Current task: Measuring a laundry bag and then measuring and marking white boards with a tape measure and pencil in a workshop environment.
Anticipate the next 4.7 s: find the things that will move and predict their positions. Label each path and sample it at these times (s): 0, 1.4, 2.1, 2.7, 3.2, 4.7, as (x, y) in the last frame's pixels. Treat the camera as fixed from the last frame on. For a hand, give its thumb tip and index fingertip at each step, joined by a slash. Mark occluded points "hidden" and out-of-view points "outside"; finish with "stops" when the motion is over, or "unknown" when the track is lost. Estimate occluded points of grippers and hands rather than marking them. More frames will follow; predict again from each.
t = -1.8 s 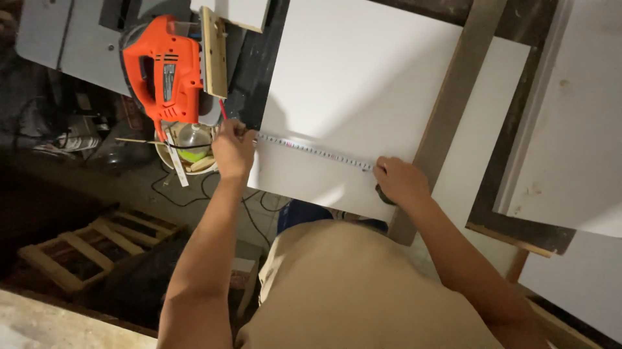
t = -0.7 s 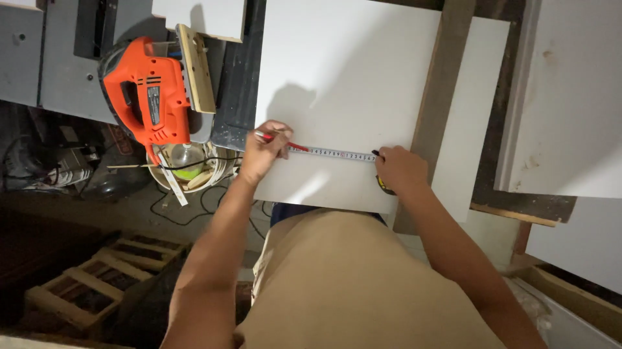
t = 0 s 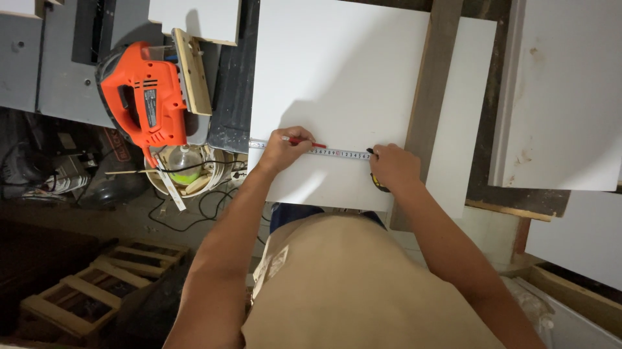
black and yellow tape measure: (380, 177) (379, 177) (379, 178) (384, 184) (370, 180) (287, 93)
red pencil: (304, 142) (304, 141) (303, 140) (271, 134) (289, 136) (244, 121)
long brown wooden strip: (429, 97) (429, 97) (429, 97) (429, 97) (429, 97) (396, 83)
left hand: (312, 147)/(313, 141) (310, 143)/(313, 142) (311, 142)/(312, 139) (287, 144)/(286, 138) (309, 145)/(308, 141) (286, 133)/(266, 126)
right hand: (374, 157)/(376, 159) (375, 156)/(375, 160) (373, 157)/(375, 159) (370, 162)/(373, 167) (356, 154)/(358, 165) (374, 129)/(394, 101)

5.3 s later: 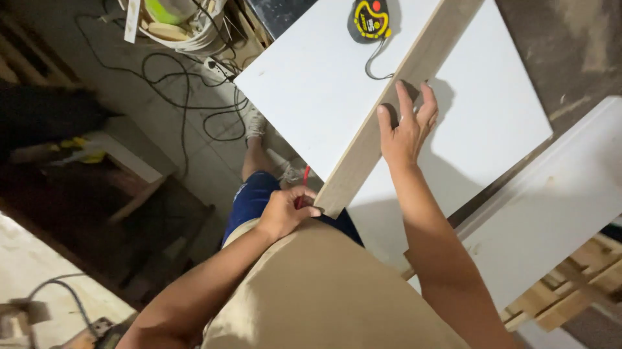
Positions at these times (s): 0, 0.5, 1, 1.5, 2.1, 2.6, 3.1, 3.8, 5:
red pencil: (305, 181) (282, 155) (283, 147) (290, 154) (293, 156) (292, 160) (291, 161) (293, 161) (280, 152)
long brown wooden strip: (428, 53) (443, 43) (437, 40) (432, 44) (432, 44) (430, 42) (428, 43) (429, 45) (438, 43)
left hand: (318, 211)/(315, 196) (310, 169)/(303, 164) (311, 162)/(301, 160) (314, 162)/(305, 161) (313, 162)/(306, 161) (313, 162)/(305, 161) (313, 162)/(305, 161) (314, 162)/(306, 161) (286, 151)/(286, 149)
right hand: (378, 107)/(398, 84) (400, 85)/(418, 64) (403, 85)/(422, 63) (405, 85)/(423, 64) (406, 85)/(424, 63) (403, 86)/(413, 58) stops

